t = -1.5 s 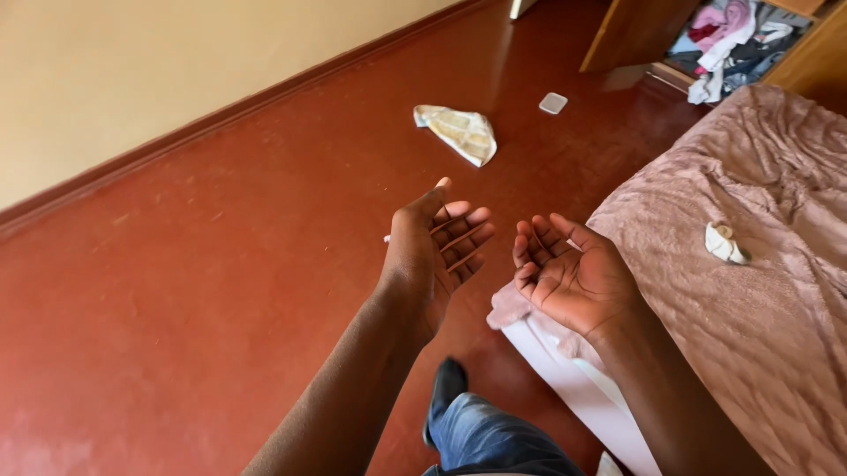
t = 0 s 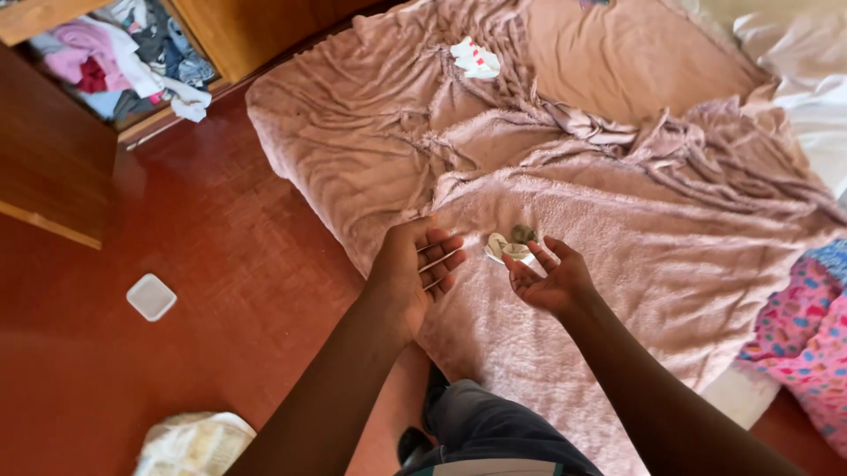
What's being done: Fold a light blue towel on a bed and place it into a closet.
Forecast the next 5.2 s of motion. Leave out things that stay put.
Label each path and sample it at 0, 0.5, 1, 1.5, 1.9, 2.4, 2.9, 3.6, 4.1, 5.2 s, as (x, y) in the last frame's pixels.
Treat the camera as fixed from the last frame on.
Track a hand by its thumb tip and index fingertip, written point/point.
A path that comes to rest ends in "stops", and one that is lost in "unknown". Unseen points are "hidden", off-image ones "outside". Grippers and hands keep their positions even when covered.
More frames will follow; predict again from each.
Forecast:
cream sock with gray toe: (510, 247) (501, 244) (442, 180) (220, 46) (90, 1) (181, 8) outside (314, 150) stops
white sock with red stripes: (474, 58) (474, 58) (474, 58) (474, 58) (474, 58) (474, 58) (474, 58) (474, 58) (474, 58) outside
left hand: (428, 224)/(439, 236) (436, 148)/(439, 164) (396, 136)/(406, 155) (219, 52)/(228, 55) outside/(88, 7) outside outside outside outside outside
right hand: (548, 239)/(527, 242) (516, 232)/(507, 246) (466, 184)/(452, 183) (251, 34)/(242, 52) outside/(107, 1) (191, 2)/(196, 6) outside outside outside outside

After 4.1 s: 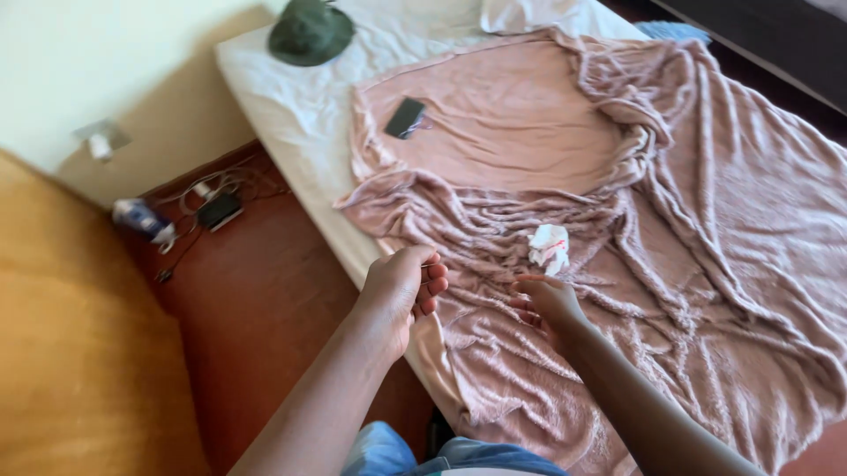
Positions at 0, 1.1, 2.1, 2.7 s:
white sock with red stripes: (548, 247) (494, 155) (403, 363) (247, 274)
left hand: (430, 251)/(435, 262) (507, 128)/(491, 152) (404, 225)/(407, 240) (287, 98)/(292, 110)
right hand: (519, 285)/(517, 280) (518, 165)/(519, 175) (407, 381)/(424, 386) (335, 176)/(343, 180)

